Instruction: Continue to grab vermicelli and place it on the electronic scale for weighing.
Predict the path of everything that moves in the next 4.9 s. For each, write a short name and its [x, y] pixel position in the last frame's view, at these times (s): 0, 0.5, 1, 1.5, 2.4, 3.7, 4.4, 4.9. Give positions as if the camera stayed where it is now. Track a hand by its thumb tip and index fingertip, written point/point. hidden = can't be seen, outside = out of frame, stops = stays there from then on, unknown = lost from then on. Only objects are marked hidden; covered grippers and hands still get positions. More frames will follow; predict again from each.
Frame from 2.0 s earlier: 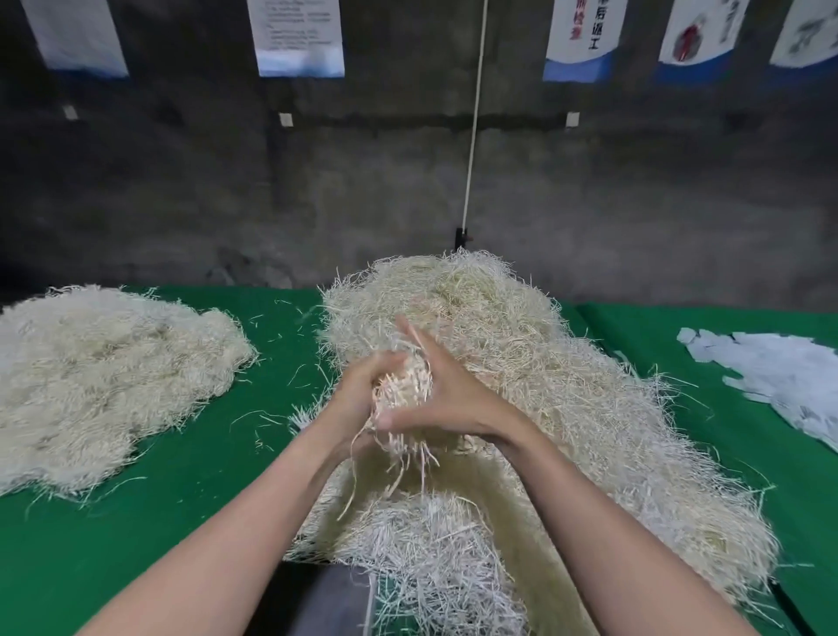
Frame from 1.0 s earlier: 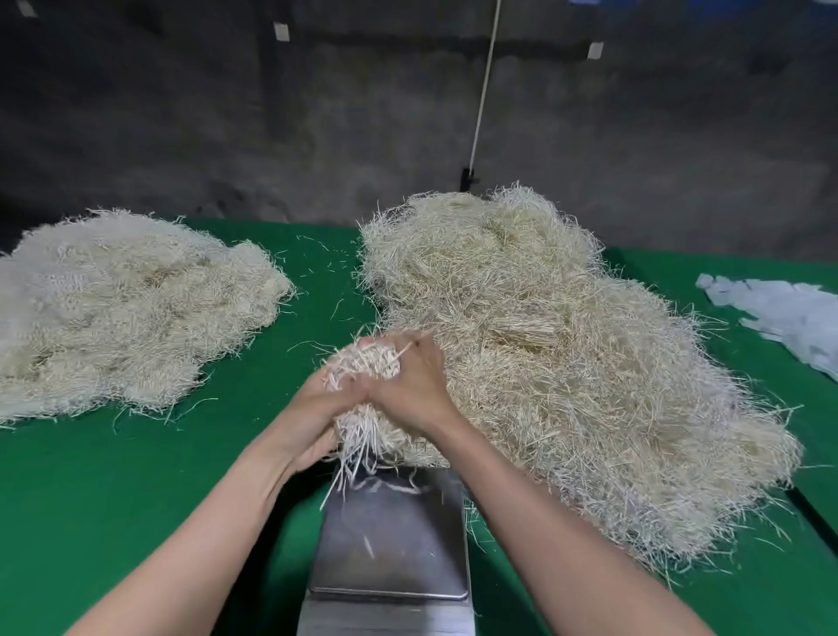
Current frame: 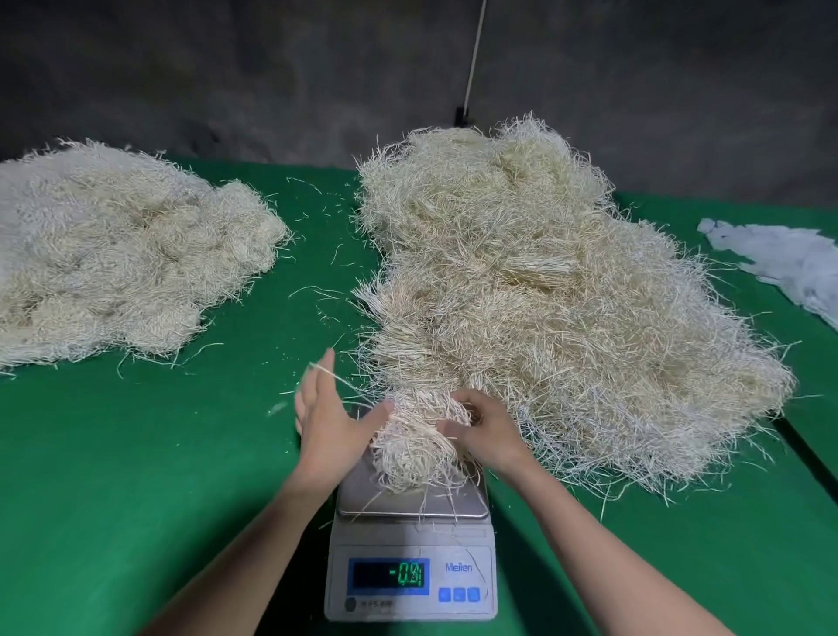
small tuft of vermicelli: hidden hidden hidden hidden hidden [593, 267] [532, 254] [521, 220]
left hand: [391, 397]/[326, 345] [426, 455]/[430, 400] [426, 447]/[423, 386] [395, 390]/[394, 365] [402, 382]/[404, 370] [617, 299]/[585, 265] [514, 221]/[516, 211] [562, 207]/[543, 201]
right hand: [435, 421]/[442, 393] [425, 436]/[434, 373] [421, 461]/[428, 391] [443, 430]/[458, 354] [455, 409]/[458, 348] [585, 249]/[590, 250] [583, 294]/[598, 310] [522, 296]/[523, 296]

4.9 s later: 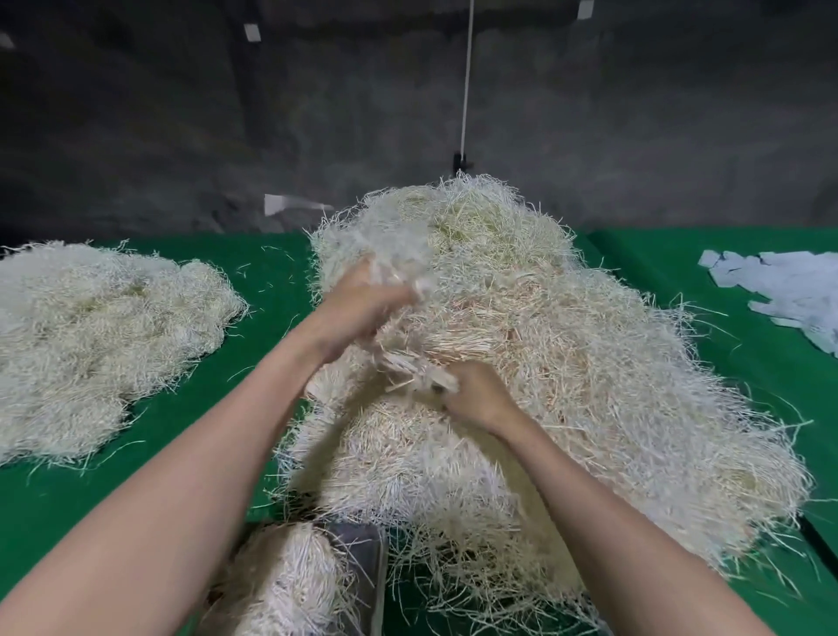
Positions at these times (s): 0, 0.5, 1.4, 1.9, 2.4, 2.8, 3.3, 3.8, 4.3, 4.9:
bundle of pale vermicelli: [285, 581] [285, 581] [285, 581] [271, 599] [237, 475] [192, 393] [284, 371] [266, 384] [214, 328] [288, 440]
small tuft of vermicelli: [399, 308] [349, 310] [262, 348] hidden hidden hidden hidden hidden hidden hidden
left hand: [423, 299]/[413, 287] [346, 269]/[345, 270] [170, 366]/[173, 349] [228, 523]/[246, 534] [214, 470]/[251, 422] [208, 361]/[204, 341] [221, 348]/[295, 349] [234, 352]/[290, 362] [199, 277]/[194, 307] [270, 357]/[278, 373]
right hand: [421, 391]/[427, 389] [506, 404]/[507, 400] [241, 356]/[251, 350] [312, 621]/[232, 531] [226, 493]/[209, 415] [88, 400]/[183, 277] [240, 319]/[281, 307] [224, 411]/[242, 345] [254, 462]/[273, 476] [240, 368]/[248, 359]

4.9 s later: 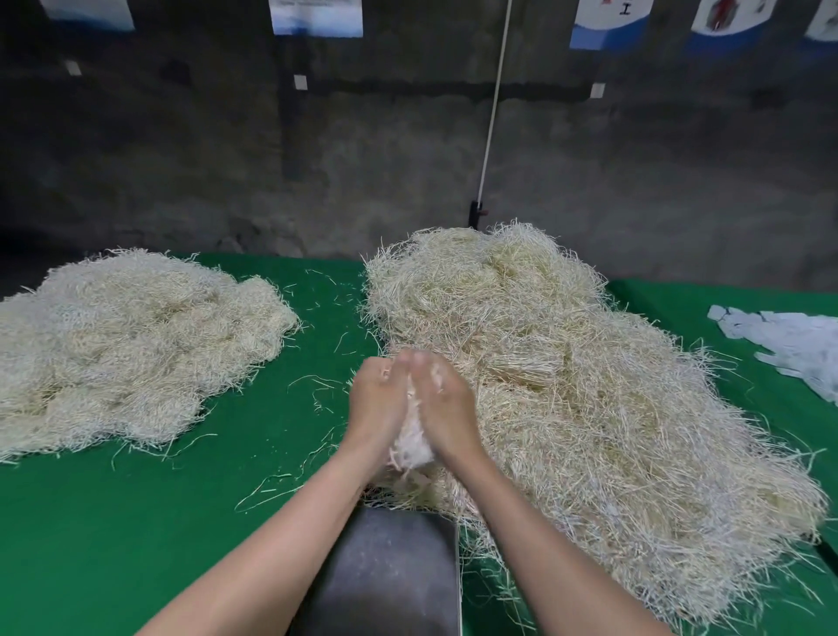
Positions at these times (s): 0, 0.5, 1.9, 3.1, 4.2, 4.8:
left hand: [403, 353]/[410, 366] [406, 366]/[425, 384] [401, 379]/[414, 400] [399, 368]/[419, 411] [383, 384]/[407, 415] [405, 410]/[418, 421]
right hand: [404, 355]/[393, 351] [437, 346]/[426, 381] [440, 393]/[418, 431] [414, 409]/[411, 446] [399, 427]/[401, 436] [422, 416]/[409, 447]

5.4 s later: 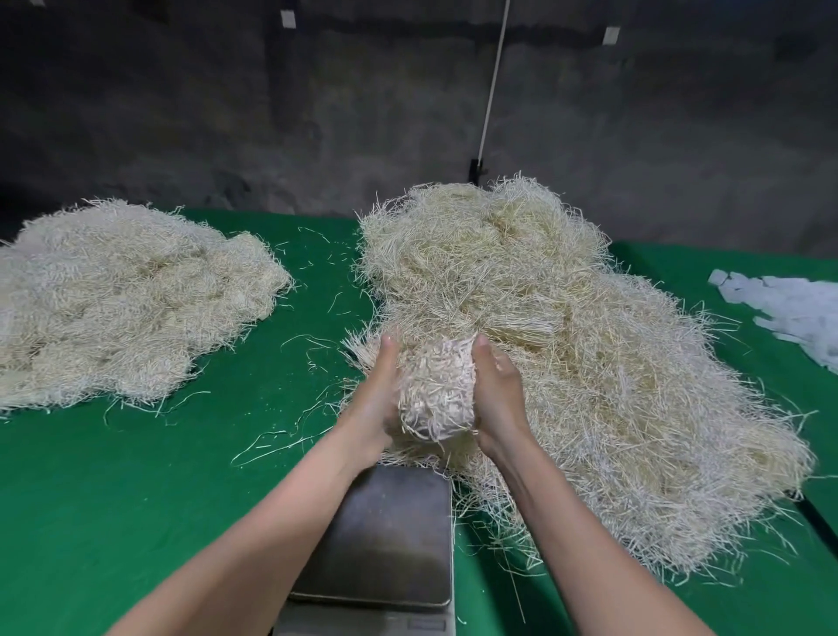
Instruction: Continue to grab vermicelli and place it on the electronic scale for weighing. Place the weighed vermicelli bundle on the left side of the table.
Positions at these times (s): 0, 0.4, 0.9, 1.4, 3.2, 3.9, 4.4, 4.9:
bundle of pale vermicelli: [436, 387] [422, 413] [402, 435] [393, 416] hidden [152, 354] hidden hidden
left hand: [394, 332]/[418, 357] [409, 364]/[426, 404] [408, 338]/[432, 374] [396, 362]/[394, 393] unknown
right hand: [471, 337]/[465, 341] [447, 366]/[425, 370] [422, 341]/[404, 337] [424, 368]/[419, 377] unknown

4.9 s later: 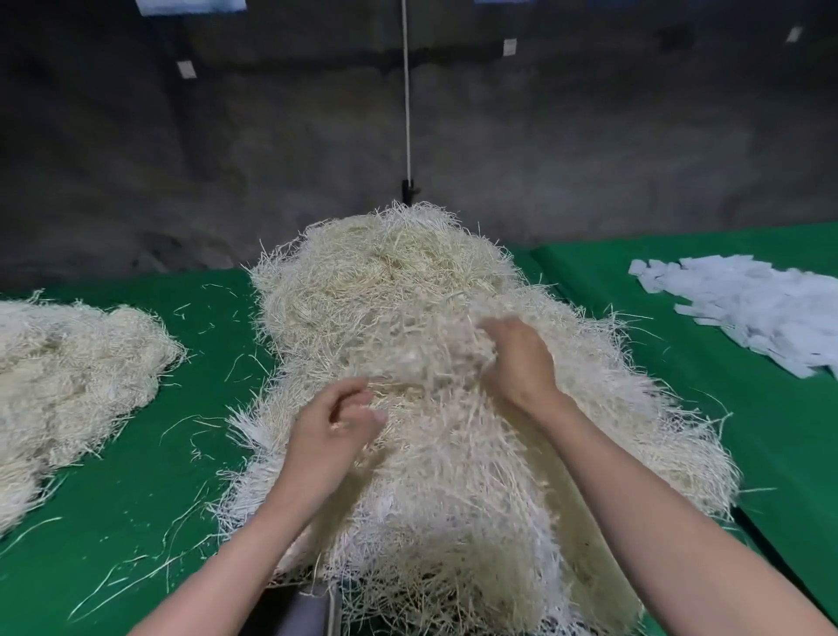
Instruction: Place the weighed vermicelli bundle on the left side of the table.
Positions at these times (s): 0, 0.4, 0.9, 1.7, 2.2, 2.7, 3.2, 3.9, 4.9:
bundle of pale vermicelli: [439, 351] [409, 318] [405, 339] [382, 354] [360, 367] [319, 348] [321, 364] [372, 426] [321, 360]
left hand: [387, 414]/[373, 375] [451, 362]/[385, 283] [411, 409]/[414, 377] [367, 326]/[353, 321] [328, 327]/[329, 316] [311, 305]/[319, 307] [309, 335]/[269, 322] [390, 425]/[349, 367] [288, 358]/[287, 315]
right hand: [493, 361]/[479, 321] [405, 327]/[402, 269] [422, 365]/[427, 295] [396, 345]/[443, 313] [473, 435]/[483, 379] [352, 431]/[345, 413] [434, 426]/[443, 361] [415, 400]/[390, 391] [470, 402]/[466, 410]

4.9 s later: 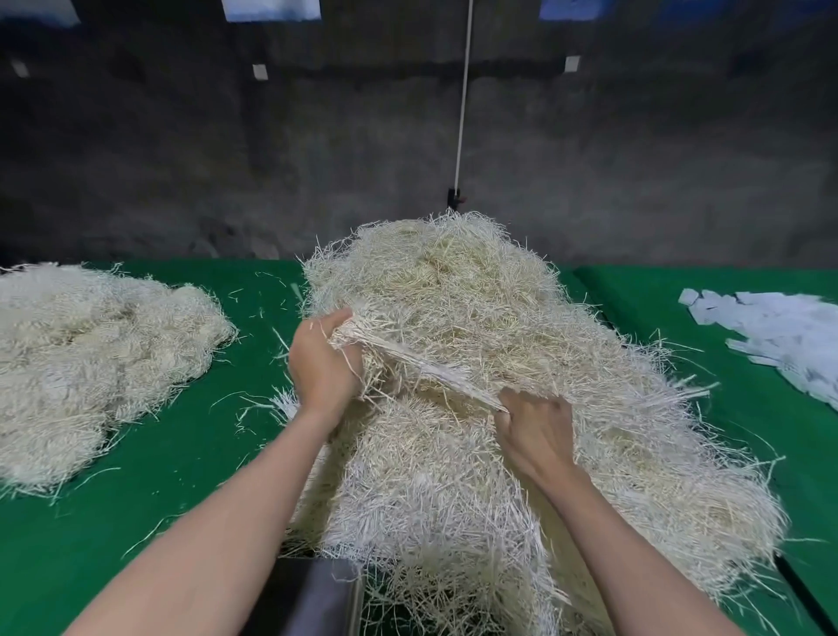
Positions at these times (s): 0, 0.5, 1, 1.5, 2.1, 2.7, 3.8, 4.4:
bundle of pale vermicelli: [371, 351] [369, 337] [411, 470] [393, 378] [362, 345] [378, 356] [241, 389] [226, 548]
left hand: [342, 346]/[345, 306] [341, 325]/[343, 305] [431, 460]/[423, 452] [381, 345]/[384, 338] [347, 313]/[361, 320] [376, 343]/[375, 335] [216, 378]/[230, 361] [170, 491]/[202, 462]
right hand: [509, 409]/[503, 417] [414, 406]/[457, 306] [469, 399]/[452, 379] [506, 410]/[497, 384] [498, 423]/[503, 375] [408, 377]/[408, 393] [261, 391]/[242, 396] [224, 548]/[248, 483]

